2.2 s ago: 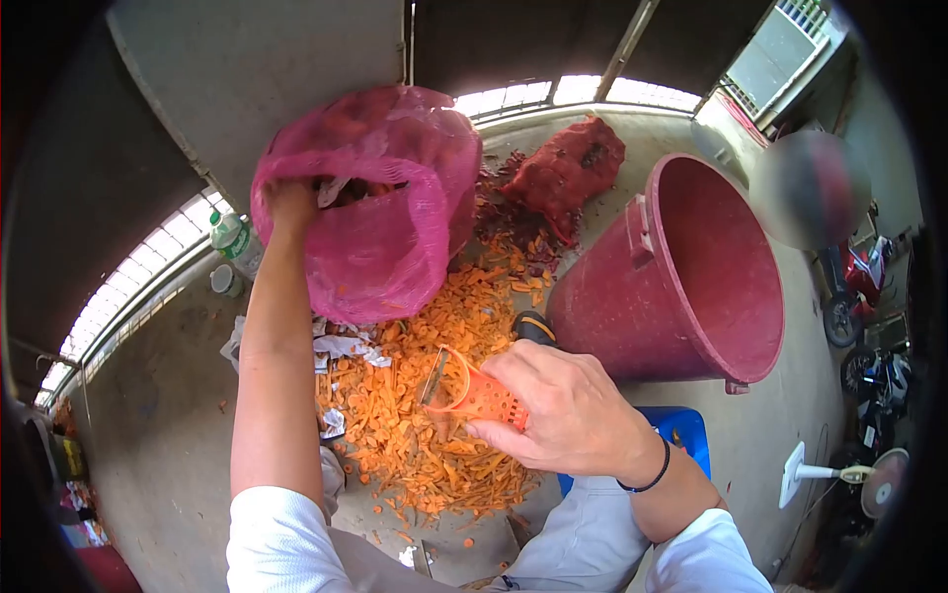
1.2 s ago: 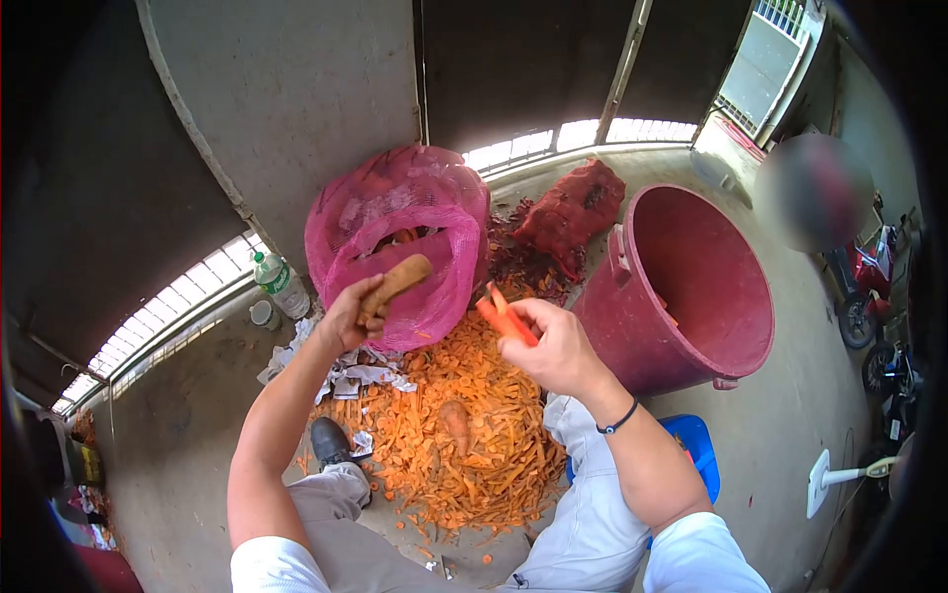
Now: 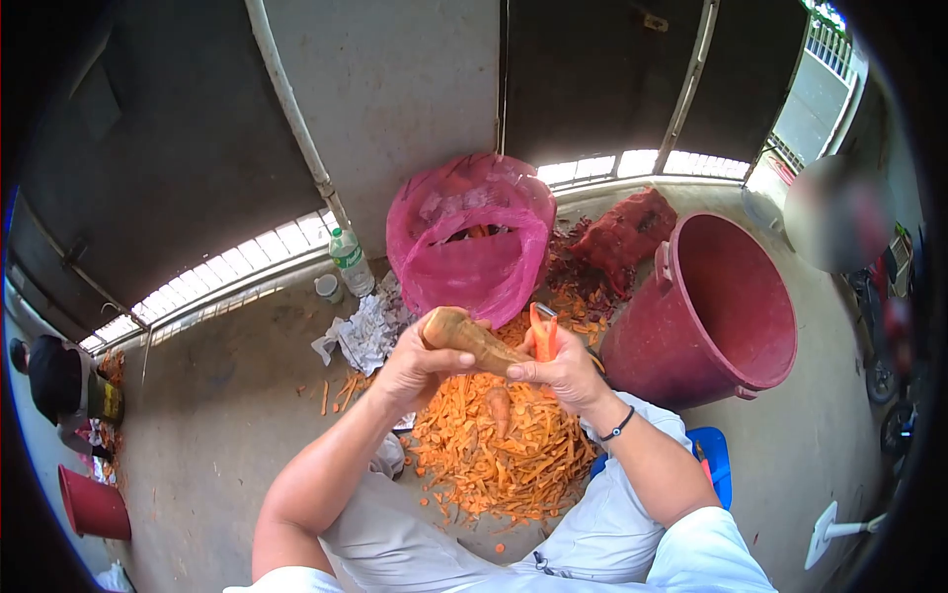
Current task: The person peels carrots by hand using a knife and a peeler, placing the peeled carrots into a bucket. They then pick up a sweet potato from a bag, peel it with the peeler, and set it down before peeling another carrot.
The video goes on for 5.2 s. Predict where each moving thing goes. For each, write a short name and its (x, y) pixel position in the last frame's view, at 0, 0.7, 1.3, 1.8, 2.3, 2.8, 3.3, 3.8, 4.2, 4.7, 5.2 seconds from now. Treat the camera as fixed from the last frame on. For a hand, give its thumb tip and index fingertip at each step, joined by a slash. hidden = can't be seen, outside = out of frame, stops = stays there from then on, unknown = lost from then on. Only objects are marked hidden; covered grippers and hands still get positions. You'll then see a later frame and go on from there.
orange Y-shaped peeler: (544, 334) (554, 332) (566, 314) (504, 386) (554, 339) (509, 405) (510, 404) (547, 352) (502, 397) (591, 306) (501, 407)
large split carrot: (477, 342) (501, 377) (484, 352) (482, 362) (484, 387) (476, 373) (494, 381) (469, 372) (481, 373) (491, 402) (479, 378)
left hand: (467, 350)/(467, 314) (457, 372)/(480, 357) (468, 338)/(495, 350) (471, 346)/(489, 358) (464, 369)/(484, 381) (450, 359)/(479, 371) (471, 368)/(491, 376) (449, 362)/(475, 372) (460, 366)/(481, 375) (471, 385)/(493, 405) (460, 373)/(484, 376)
right hand: (513, 368)/(527, 350) (535, 383)/(545, 349) (562, 317)/(559, 314) (520, 390)/(511, 371) (566, 344)/(566, 336) (524, 406)/(519, 387) (522, 398)/(524, 387) (557, 356)/(563, 332) (510, 394)/(510, 378) (601, 297)/(606, 292) (508, 404)/(512, 385)

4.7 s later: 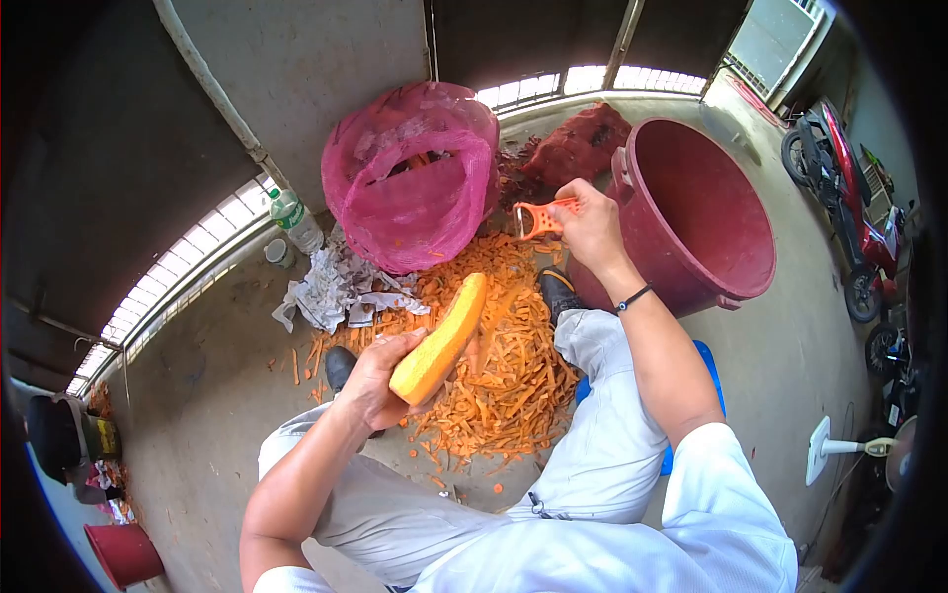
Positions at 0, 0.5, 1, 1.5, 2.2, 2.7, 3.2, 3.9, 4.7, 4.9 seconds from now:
orange Y-shaped peeler: (544, 218) (449, 344) (541, 236) (441, 349) (449, 345) (512, 259) (443, 353) (445, 342) (536, 221) (473, 311)
large split carrot: (443, 339) (427, 315) (442, 353) (417, 324) (413, 337) (431, 361) (421, 334) (414, 335) (422, 346) (417, 340)
left hand: (416, 324)/(447, 343) (404, 312)/(433, 312) (415, 333)/(443, 350) (393, 313)/(417, 319) (395, 316)/(429, 325) (408, 343)/(438, 358) (398, 317)/(430, 321) (393, 315)/(427, 319) (400, 328)/(438, 339) (400, 325)/(436, 326)
right hand: (554, 206)/(558, 201) (456, 339)/(457, 317) (545, 224)/(550, 217) (450, 346)/(449, 325) (458, 346)/(460, 322) (519, 246)/(526, 232) (448, 350)/(448, 328) (454, 342)/(459, 315) (542, 215)/(555, 205) (474, 312)/(481, 288)

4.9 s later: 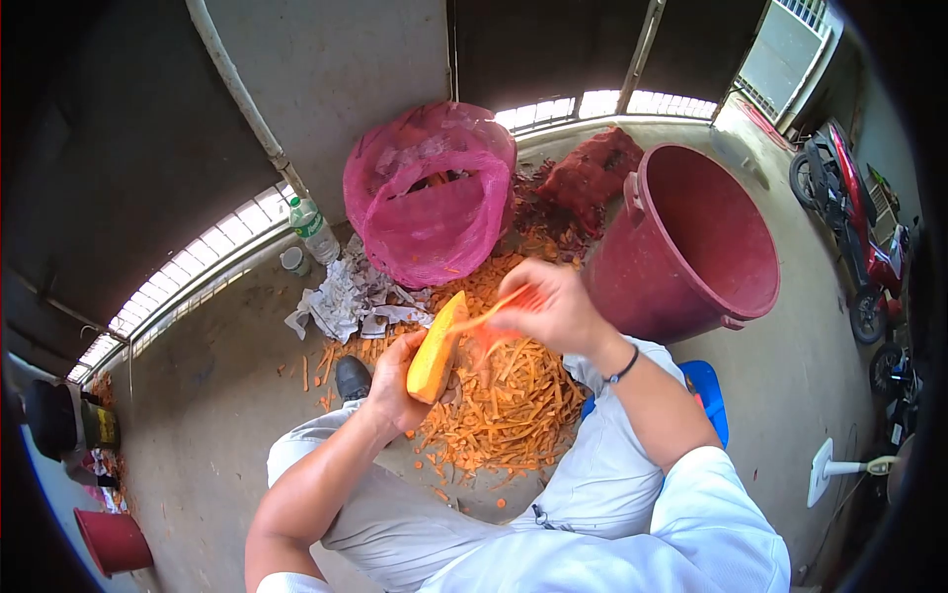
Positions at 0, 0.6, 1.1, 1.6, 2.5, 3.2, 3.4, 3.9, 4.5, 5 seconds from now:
orange Y-shaped peeler: (493, 320) (539, 261) (506, 295) (463, 361) (468, 352) (463, 361) (492, 304) (467, 359) (552, 247) (461, 360)
large split carrot: (437, 347) (446, 355) (450, 368) (440, 345) (443, 341) (442, 342) (446, 363) (442, 339) (454, 361) (433, 339)
left hand: (422, 332)/(456, 335) (428, 332)/(462, 336) (428, 343)/(457, 350) (420, 328)/(447, 329) (420, 327)/(452, 330) (419, 331)/(446, 336) (427, 341)/(458, 350) (417, 327)/(447, 333) (431, 345)/(458, 357) (413, 328)/(433, 331)
right hand: (494, 321)/(502, 299) (546, 252)/(556, 240) (511, 287)/(521, 270) (468, 359)/(477, 335) (474, 344)/(480, 325) (466, 361)/(474, 337) (499, 300)/(509, 284) (471, 357)/(480, 334) (558, 238)/(570, 228) (467, 356)/(480, 332)

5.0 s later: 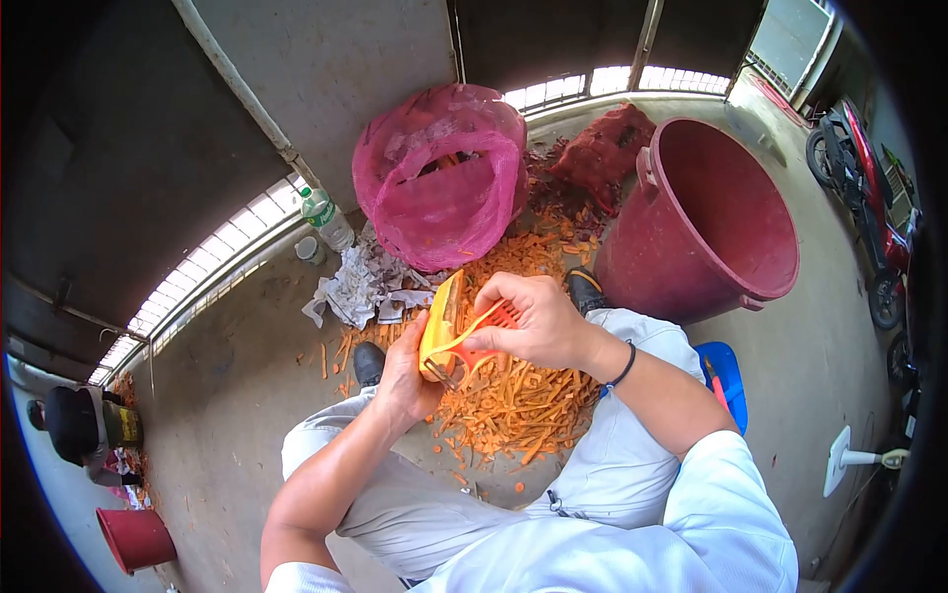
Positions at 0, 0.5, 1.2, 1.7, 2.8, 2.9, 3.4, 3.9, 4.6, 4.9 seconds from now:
orange Y-shaped peeler: (467, 344) (467, 340) (467, 342) (477, 345) (498, 312) (491, 318) (497, 314) (513, 293) (535, 261) (485, 333)
large split carrot: (441, 323) (445, 326) (443, 325) (464, 326) (453, 336) (459, 337) (464, 364) (454, 343) (453, 350) (462, 343)
left hand: (421, 313)/(442, 315) (423, 311)/(451, 312) (419, 312)/(446, 315) (439, 312)/(471, 315) (428, 322)/(461, 330) (433, 324)/(464, 331) (448, 335)/(472, 344) (431, 332)/(457, 337) stops
right hand: (472, 340)/(485, 315) (472, 340)/(484, 317) (478, 341)/(491, 316) (480, 344)/(490, 315) (501, 308)/(514, 283) (495, 319)/(506, 293) (501, 310)/(515, 284) (510, 293)/(524, 270) (541, 249)/(560, 236) (483, 328)/(497, 303)

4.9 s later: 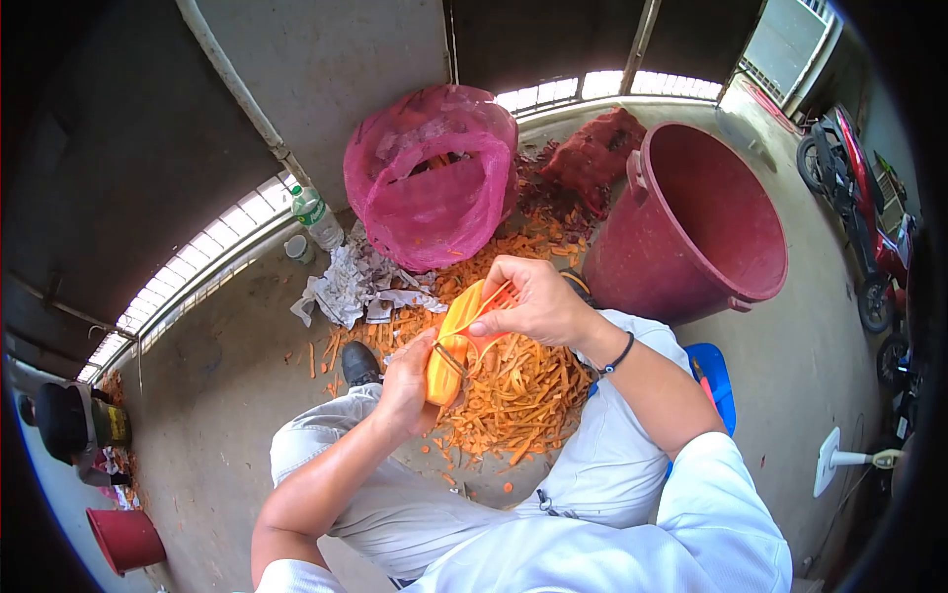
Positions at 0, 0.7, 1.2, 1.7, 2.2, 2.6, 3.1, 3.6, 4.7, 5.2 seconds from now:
orange Y-shaped peeler: (476, 331) (526, 241) (532, 266) (533, 265) (558, 267) (551, 254) (515, 268) (537, 251) (560, 227) (686, 391)
large split carrot: (452, 341) (424, 317) (452, 328) (445, 345) (443, 342) (438, 333) (414, 305) (459, 322) (414, 316) (405, 320)
left hand: (426, 330)/(453, 337) (398, 309)/(436, 314) (428, 304)/(462, 317) (421, 321)/(462, 335) (427, 351)/(447, 312) (415, 324)/(447, 326) (396, 291)/(422, 291) (441, 301)/(470, 311) (396, 301)/(423, 300) (391, 298)/(406, 301)
right hand: (474, 325)/(488, 301) (533, 239)/(551, 225) (534, 268)/(551, 247) (534, 260)/(548, 237) (559, 264)/(566, 238) (546, 248)/(558, 233) (516, 268)/(527, 246) (535, 253)/(548, 238) (573, 224)/(581, 217) (698, 389)/(704, 389)

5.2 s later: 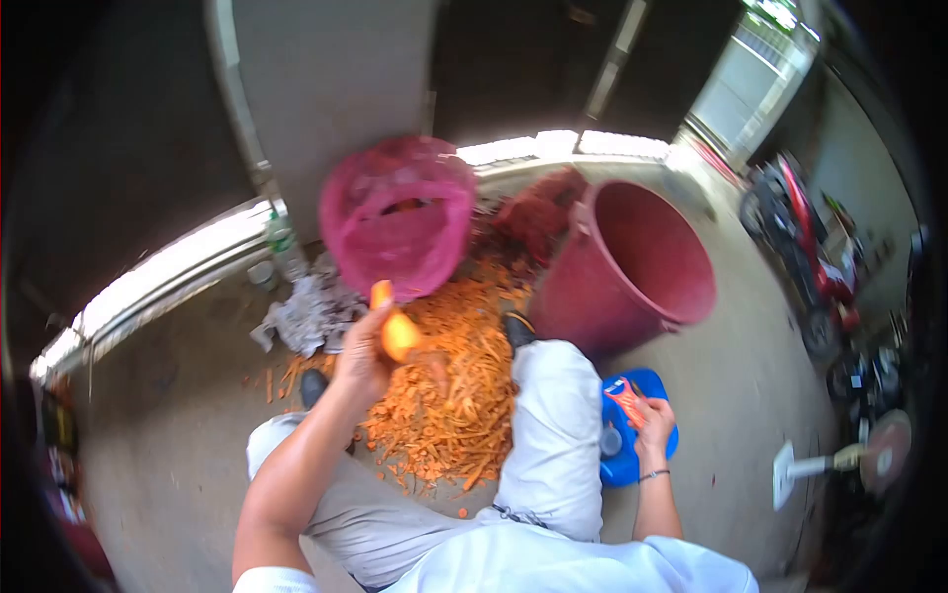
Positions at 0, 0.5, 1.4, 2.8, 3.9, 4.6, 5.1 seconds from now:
orange Y-shaped peeler: (627, 400) (629, 435) hidden hidden hidden hidden hidden
large split carrot: (393, 322) (432, 328) (441, 354) (442, 356) (431, 363) (427, 332) (455, 333)
pink-handled knife: hidden (647, 403) (541, 337) (523, 300) (509, 340) (492, 340) (515, 333)
left hand: (385, 300)/(392, 308) (432, 335)/(428, 302) (459, 363)/(458, 335) (453, 382)/(447, 333) (426, 343)/(446, 339) (417, 328)/(411, 312) (403, 316)/(407, 319)
right hand: (638, 396)/(643, 397) (643, 421)/(649, 425) (548, 351)/(550, 339) (523, 308)/(528, 313) (498, 312)/(490, 333) (477, 345)/(467, 347) (505, 314)/(494, 335)

